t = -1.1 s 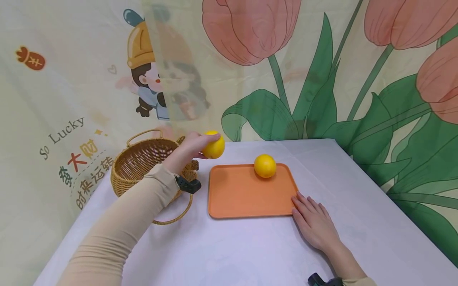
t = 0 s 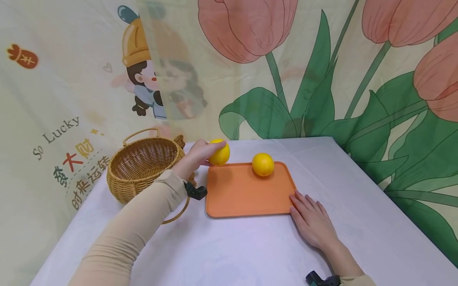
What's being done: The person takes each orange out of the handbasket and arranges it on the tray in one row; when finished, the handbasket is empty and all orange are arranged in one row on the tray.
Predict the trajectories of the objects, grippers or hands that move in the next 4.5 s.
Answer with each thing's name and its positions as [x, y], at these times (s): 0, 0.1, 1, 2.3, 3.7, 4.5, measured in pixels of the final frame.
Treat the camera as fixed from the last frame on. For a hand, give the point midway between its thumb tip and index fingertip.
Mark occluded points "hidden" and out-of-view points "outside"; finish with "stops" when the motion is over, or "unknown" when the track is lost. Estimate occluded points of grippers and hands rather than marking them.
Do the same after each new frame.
yellow orange: [218, 153] [219, 153] [221, 157] [225, 160] [230, 166] [232, 164]
left hand: [219, 147] [219, 148] [221, 152] [225, 156] [228, 160] [229, 158]

